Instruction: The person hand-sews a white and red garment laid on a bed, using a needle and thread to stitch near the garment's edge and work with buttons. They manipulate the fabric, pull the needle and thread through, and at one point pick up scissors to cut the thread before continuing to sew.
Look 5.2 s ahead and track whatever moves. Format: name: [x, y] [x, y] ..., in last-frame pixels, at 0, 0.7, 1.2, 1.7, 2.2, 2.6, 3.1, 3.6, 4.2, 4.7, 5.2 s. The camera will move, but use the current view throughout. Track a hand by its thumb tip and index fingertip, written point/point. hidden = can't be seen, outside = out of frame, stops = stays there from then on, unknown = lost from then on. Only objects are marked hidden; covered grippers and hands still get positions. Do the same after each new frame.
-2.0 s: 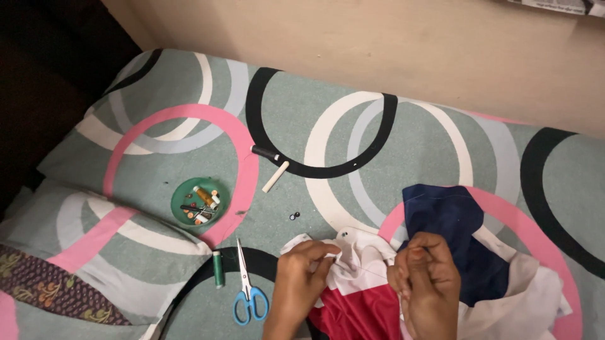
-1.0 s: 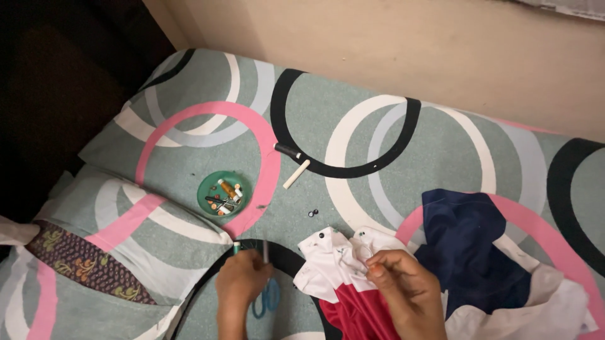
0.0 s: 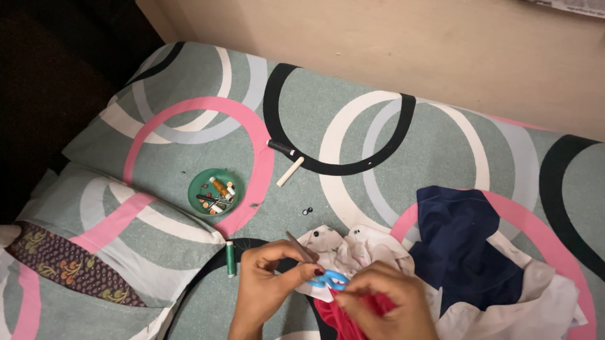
blue-handled scissors: [319, 269] [349, 263] [385, 263] [365, 299] [352, 303] [346, 290] [340, 272] [336, 275] [325, 273] [266, 275] [264, 268]
sewing needle with thread: [336, 257] [320, 247] [284, 231] [250, 215] [249, 215] [245, 217] hidden hidden [280, 243] [250, 232] [314, 245]
left hand: [315, 270]/[310, 266] [313, 257]/[312, 241] [276, 236]/[278, 226] [263, 233]/[264, 221] [264, 234]/[264, 222] [260, 237]/[262, 226] [280, 290]/[286, 286] [280, 292]/[282, 291] [270, 249]/[275, 240] [246, 237]/[247, 225] [306, 248]/[313, 242]
right hand: [346, 298]/[350, 291] [356, 275]/[361, 266] [367, 300]/[364, 288] [387, 331]/[401, 326] [373, 337]/[364, 331] [368, 309]/[359, 307] [358, 318]/[345, 298] [354, 320]/[345, 299] [333, 298]/[324, 308] [288, 300]/[287, 290] [343, 249]/[341, 238]

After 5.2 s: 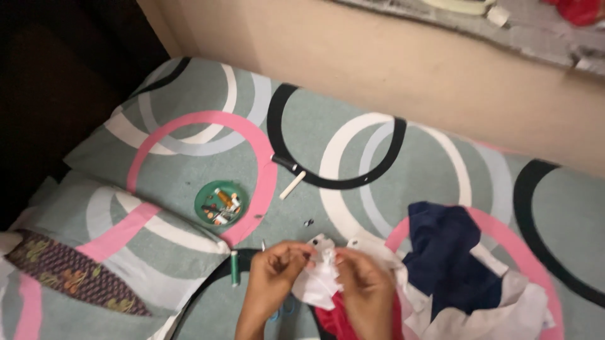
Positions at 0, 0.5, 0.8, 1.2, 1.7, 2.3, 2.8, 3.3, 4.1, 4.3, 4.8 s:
sewing needle with thread: [311, 255] [322, 267] [331, 271] [337, 261] stops
left hand: [303, 258]/[310, 252] [319, 271]/[319, 240] [324, 279]/[327, 241] [330, 265]/[332, 253] [332, 269]/[335, 261] [331, 270]/[332, 267] [333, 270]/[334, 263] [330, 270]/[332, 264] [332, 269]/[333, 248] [334, 268]/[338, 256] [329, 265]/[333, 254]
right hand: [339, 259]/[337, 249] [329, 270]/[322, 262] [336, 266]/[330, 264] [345, 259]/[337, 257] [350, 256]/[344, 254] [352, 257]/[344, 256] [349, 259]/[344, 255] [347, 260]/[344, 255] [350, 259]/[351, 250] [350, 260]/[351, 250] [346, 263]/[348, 250]

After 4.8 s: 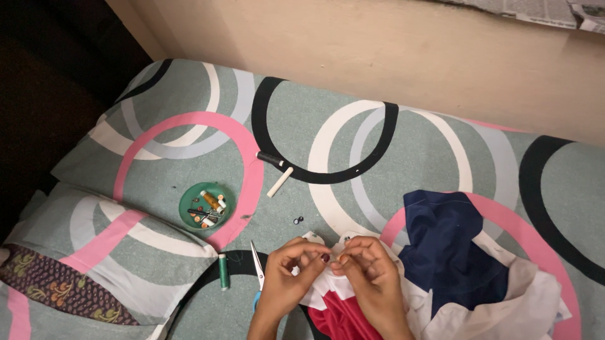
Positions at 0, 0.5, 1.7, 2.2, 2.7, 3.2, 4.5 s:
sewing needle with thread: [336, 259] [332, 261] [367, 244] [402, 241] [335, 256] [352, 253] [358, 254]
left hand: [325, 263]/[329, 251] [321, 261]/[329, 253] [300, 270]/[306, 259] [297, 262]/[303, 268] [267, 233]/[277, 230] [301, 248]/[306, 233] [298, 248]/[297, 239]
right hand: [344, 260]/[345, 246] [344, 264]/[348, 251] [374, 248]/[372, 242] [384, 242]/[377, 234] [344, 259]/[339, 258] [360, 256]/[352, 253] [369, 254]/[363, 251]

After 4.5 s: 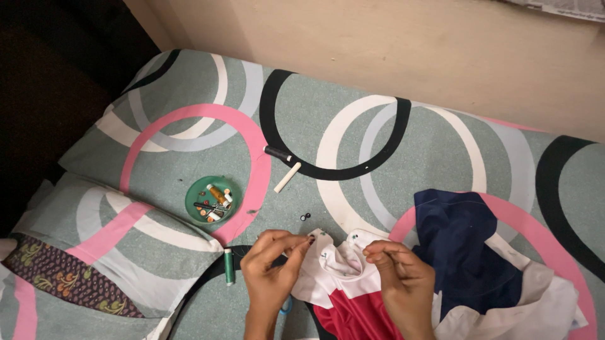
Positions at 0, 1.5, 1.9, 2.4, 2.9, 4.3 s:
sewing needle with thread: [365, 252] [368, 256] [374, 254] [369, 256] [379, 256] [377, 264]
left hand: [304, 244]/[304, 236] [325, 258]/[330, 250] [326, 255]/[321, 252] [322, 256]/[318, 254] [294, 239]/[289, 228] [333, 255]/[336, 247]
right hand: [376, 253]/[370, 250] [377, 253]/[372, 254] [381, 251]/[378, 252] [378, 253]/[374, 253] [388, 251]/[385, 253] [386, 261]/[381, 263]

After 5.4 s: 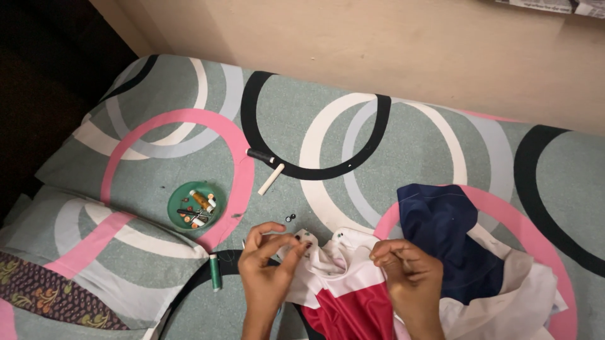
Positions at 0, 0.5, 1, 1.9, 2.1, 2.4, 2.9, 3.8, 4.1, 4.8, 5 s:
sewing needle with thread: [372, 256] [385, 254] [360, 264] [383, 253] [373, 252] [381, 275] [376, 265] [372, 257] [377, 258] [356, 266] [360, 265]
left hand: [302, 247]/[294, 239] [297, 257]/[299, 253] [267, 247]/[277, 243] [306, 264]/[314, 264] [285, 249]/[297, 246] [304, 242]/[308, 233] [331, 256]/[326, 253] [314, 251]/[309, 241] [297, 242]/[293, 234] [285, 242]/[291, 240] [309, 251]/[312, 239]
right hand: [379, 253]/[375, 254] [394, 249]/[391, 250] [365, 260]/[362, 260] [392, 250]/[389, 249] [385, 253]/[378, 253] [365, 268]/[360, 272] [384, 257]/[380, 261] [382, 254]/[377, 256] [389, 252]/[385, 254] [364, 263]/[358, 263] [370, 259]/[364, 262]

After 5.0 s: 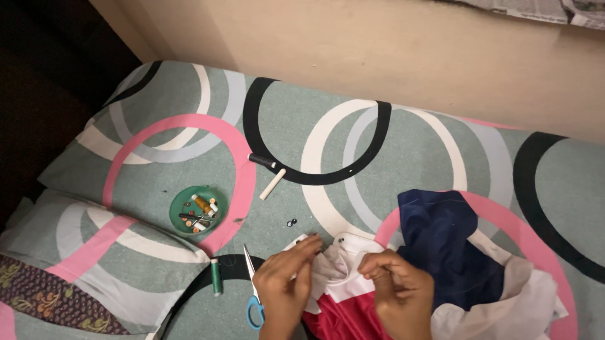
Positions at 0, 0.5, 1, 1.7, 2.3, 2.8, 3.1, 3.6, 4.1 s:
sewing needle with thread: [361, 270] [369, 268] [365, 268] [371, 255] [367, 253] [372, 252] [346, 260] [348, 272] hidden
small black button: [294, 221] [294, 221] [294, 221] [294, 221] [293, 232] [293, 242] hidden hidden hidden
left hand: [310, 256]/[313, 244] [324, 259]/[319, 256] [328, 265]/[318, 271] [289, 242]/[281, 227] [285, 229]/[287, 218] [293, 246]/[293, 239] [303, 289]/[307, 274] [330, 299]/[336, 290] [320, 282]/[325, 272]
right hand: [371, 265]/[364, 267] [377, 264]/[372, 264] [374, 263]/[370, 265] [381, 255]/[374, 251] [376, 254]/[377, 231] [381, 251]/[387, 251] [359, 270]/[349, 258] [350, 278]/[354, 271] [352, 296]/[354, 287]

